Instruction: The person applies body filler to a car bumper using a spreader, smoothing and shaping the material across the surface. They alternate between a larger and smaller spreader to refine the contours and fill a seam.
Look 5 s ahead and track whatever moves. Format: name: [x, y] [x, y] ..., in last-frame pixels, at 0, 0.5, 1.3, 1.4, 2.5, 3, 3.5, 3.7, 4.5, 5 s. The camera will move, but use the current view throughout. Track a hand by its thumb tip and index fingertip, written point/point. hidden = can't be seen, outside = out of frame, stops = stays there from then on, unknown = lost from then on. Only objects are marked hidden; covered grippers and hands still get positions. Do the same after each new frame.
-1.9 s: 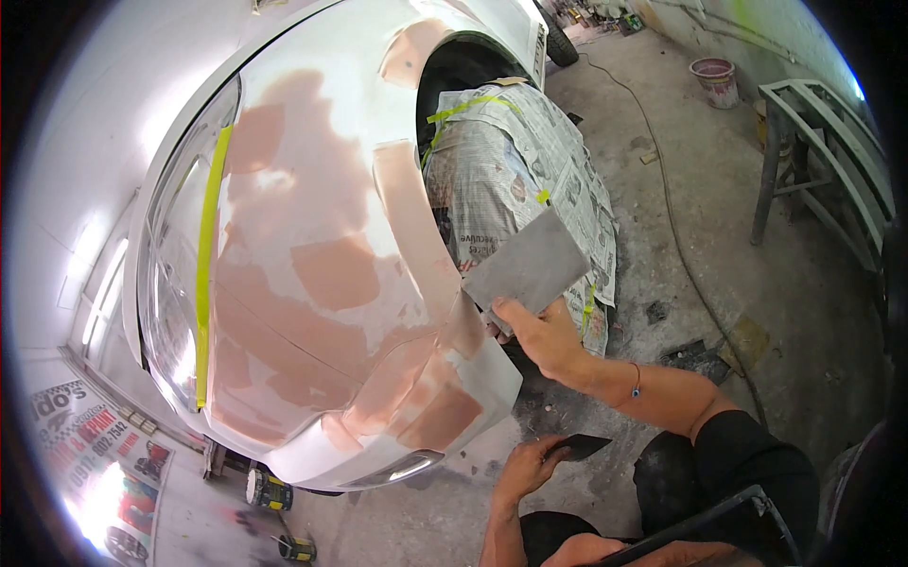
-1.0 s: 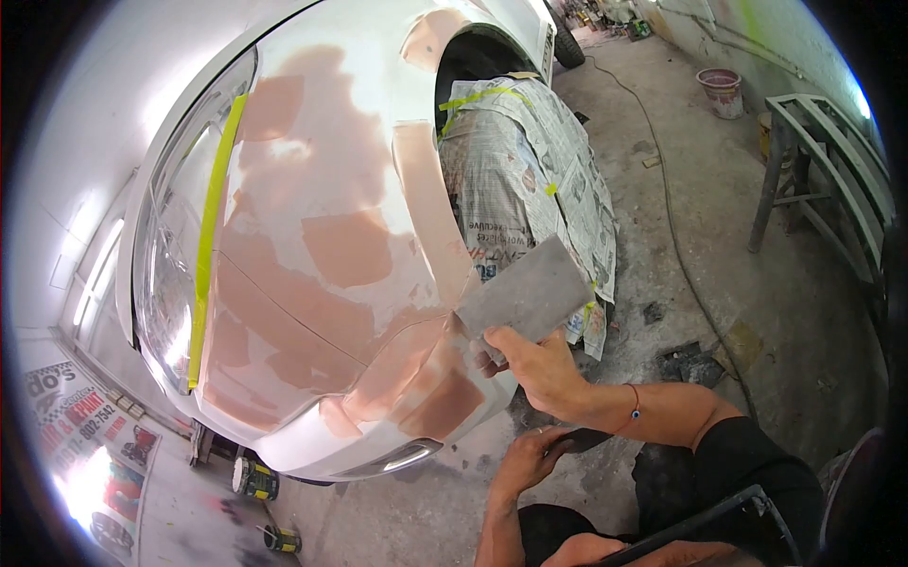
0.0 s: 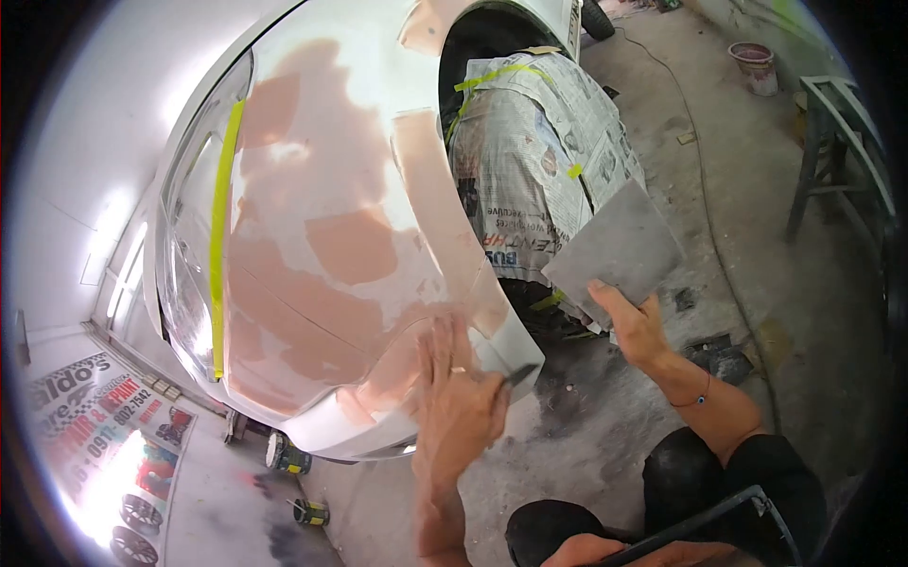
large grey metal spreader: [616, 254] [634, 248] [648, 241] [639, 246] [501, 364] [622, 281] [584, 371] [582, 402] [501, 335] [481, 343]
small dark spreader: [516, 377] [541, 363] [585, 442] [584, 416] hidden [588, 396] [561, 337] [532, 347] [595, 420] [597, 423]
left hand: [504, 389]/[494, 381] [528, 367]/[515, 349] [575, 434]/[569, 421] [576, 421]/[570, 405] [585, 417]/[586, 401] [581, 407]/[575, 406] [562, 370]/[578, 341] [520, 375]/[534, 344] [602, 426]/[607, 400] [602, 427]/[608, 404]
right hand: [595, 283]/[586, 278] [615, 278]/[608, 274] [625, 276]/[617, 272] [616, 278]/[611, 273] [519, 382]/[505, 336] [620, 311]/[627, 266] [595, 406]/[575, 351] [597, 424]/[581, 393] [516, 367]/[477, 354] [496, 374]/[461, 357]

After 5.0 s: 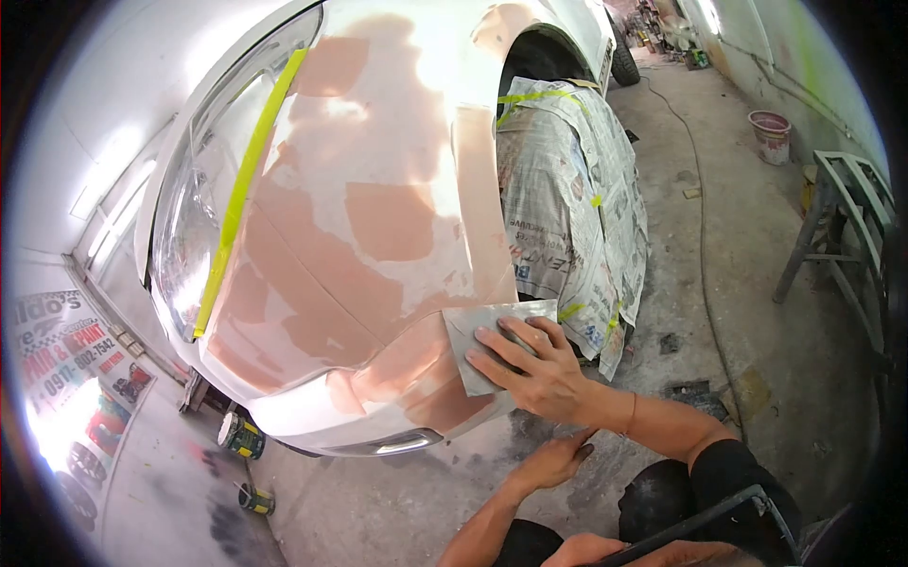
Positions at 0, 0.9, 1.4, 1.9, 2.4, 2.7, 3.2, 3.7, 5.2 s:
large grey metal spreader: [497, 344] [488, 352] [491, 350] [499, 338] [509, 311] [506, 315] [493, 328] [491, 355] [503, 347]
right hand: [505, 378]/[476, 356] [498, 387]/[465, 361] [500, 381]/[468, 359] [521, 367]/[482, 361] [536, 344]/[501, 352] [528, 350]/[495, 354] [519, 360]/[482, 359] [501, 388]/[468, 368] [520, 377]/[483, 358]

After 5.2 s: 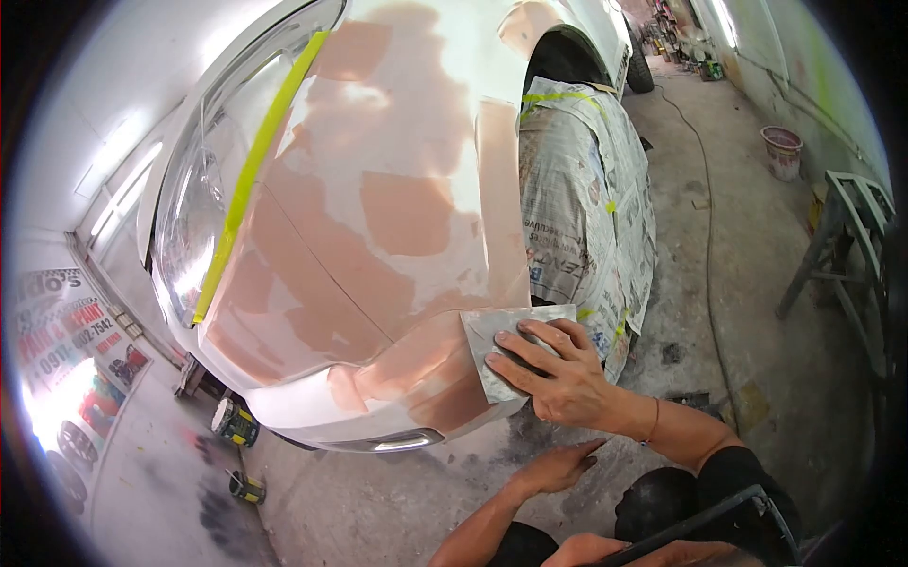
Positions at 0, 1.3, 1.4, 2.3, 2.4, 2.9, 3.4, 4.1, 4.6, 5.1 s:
large grey metal spreader: [515, 350] [508, 352] [510, 353] [506, 351] [510, 353] [511, 346] [552, 285] [507, 354] [507, 347] [551, 279]
right hand: [530, 381]/[495, 360] [534, 381]/[492, 362] [535, 383]/[494, 364] [533, 382]/[490, 360] [529, 381]/[489, 360] [526, 373]/[489, 356] [567, 325]/[543, 285] [504, 387]/[492, 364] [510, 377]/[498, 338] [537, 321]/[545, 274]

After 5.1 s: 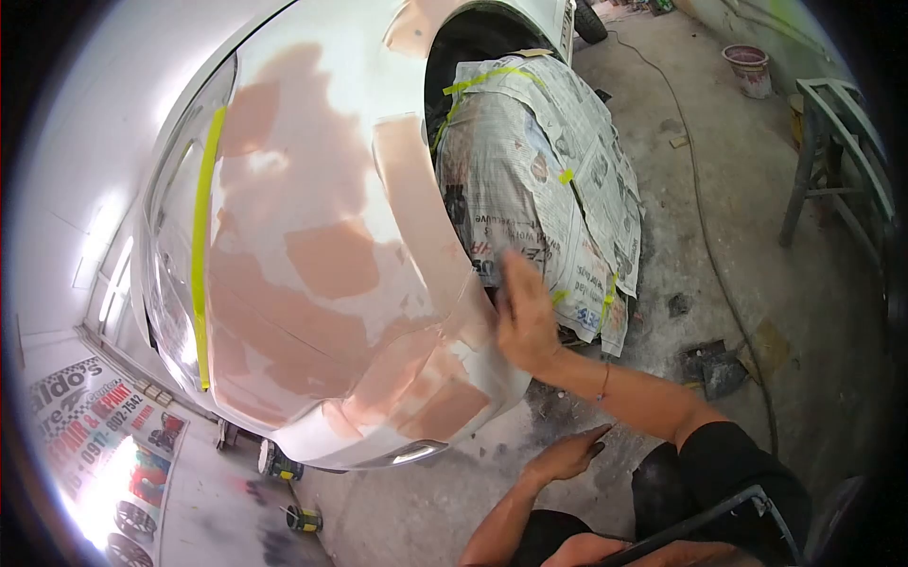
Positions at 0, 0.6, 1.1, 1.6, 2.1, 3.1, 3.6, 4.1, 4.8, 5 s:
large grey metal spreader: [502, 276] [473, 428] [563, 312] [487, 313] [474, 336] [478, 355] [492, 359] [454, 344] [464, 343] [473, 344]
right hand: [499, 321]/[492, 274] [509, 462]/[466, 433] [554, 357]/[553, 349] [463, 338]/[450, 322] [455, 344]/[422, 333] [481, 369]/[427, 334] [484, 360]/[437, 335] [447, 344]/[408, 345] [458, 335]/[420, 340] [469, 330]/[425, 339]

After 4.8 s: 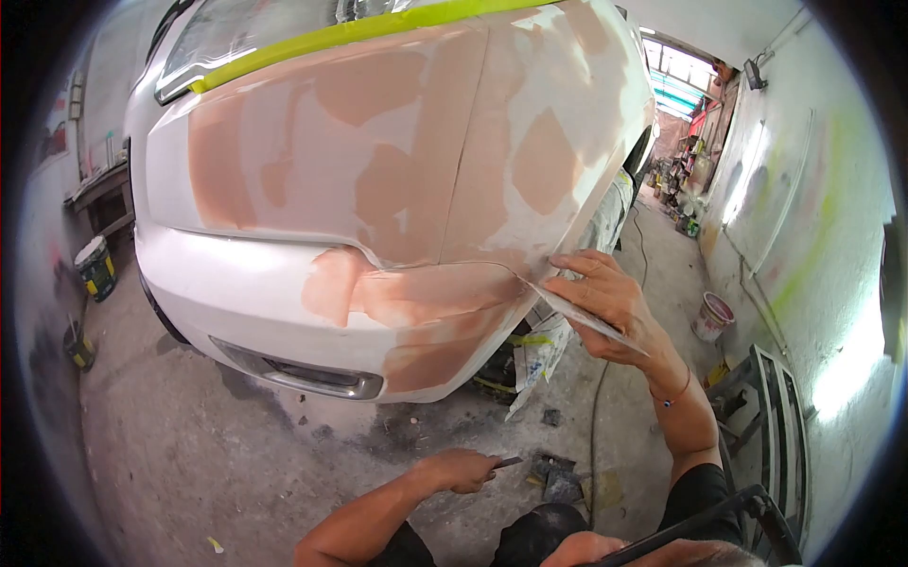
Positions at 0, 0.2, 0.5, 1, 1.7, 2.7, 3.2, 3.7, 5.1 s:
right hand: [568, 308]/[550, 288] [574, 312]/[553, 291] [578, 323]/[559, 297] [561, 310]/[553, 284] [559, 308]/[549, 285] [561, 339]/[561, 298] [565, 310]/[552, 287] [571, 312]/[555, 288] [552, 323]/[547, 295]

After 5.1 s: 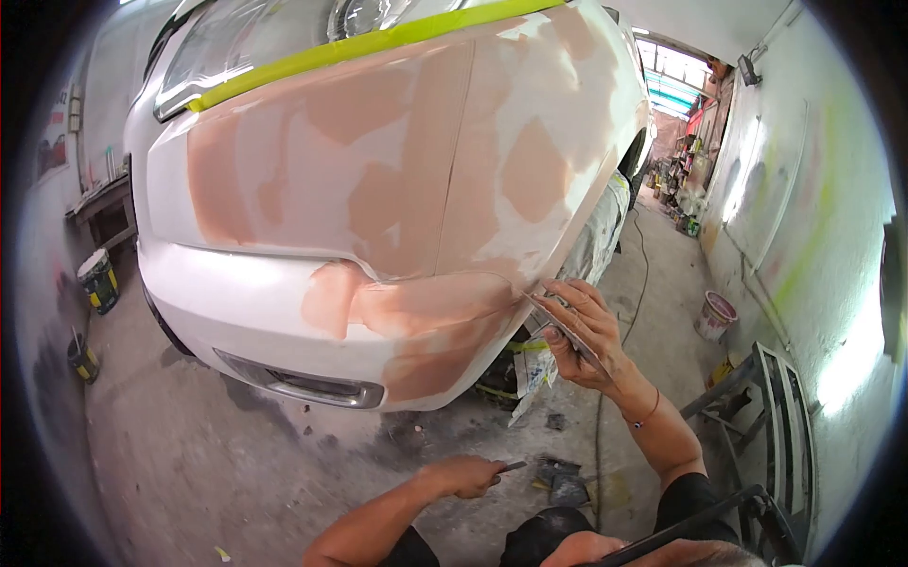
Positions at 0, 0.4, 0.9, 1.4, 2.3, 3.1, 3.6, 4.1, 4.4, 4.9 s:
large grey metal spreader: [570, 336] [574, 340] [559, 358] [569, 354] [591, 308] [587, 314] [588, 323] [603, 321] [554, 366] [545, 360]
right hand: [548, 329]/[542, 302] [552, 332]/[539, 298] [545, 343]/[542, 308] [560, 348]/[550, 309] [559, 312]/[548, 287] [566, 319]/[546, 285] [571, 328]/[553, 294] [569, 324]/[563, 293] [562, 348]/[544, 310] [561, 344]/[545, 306]

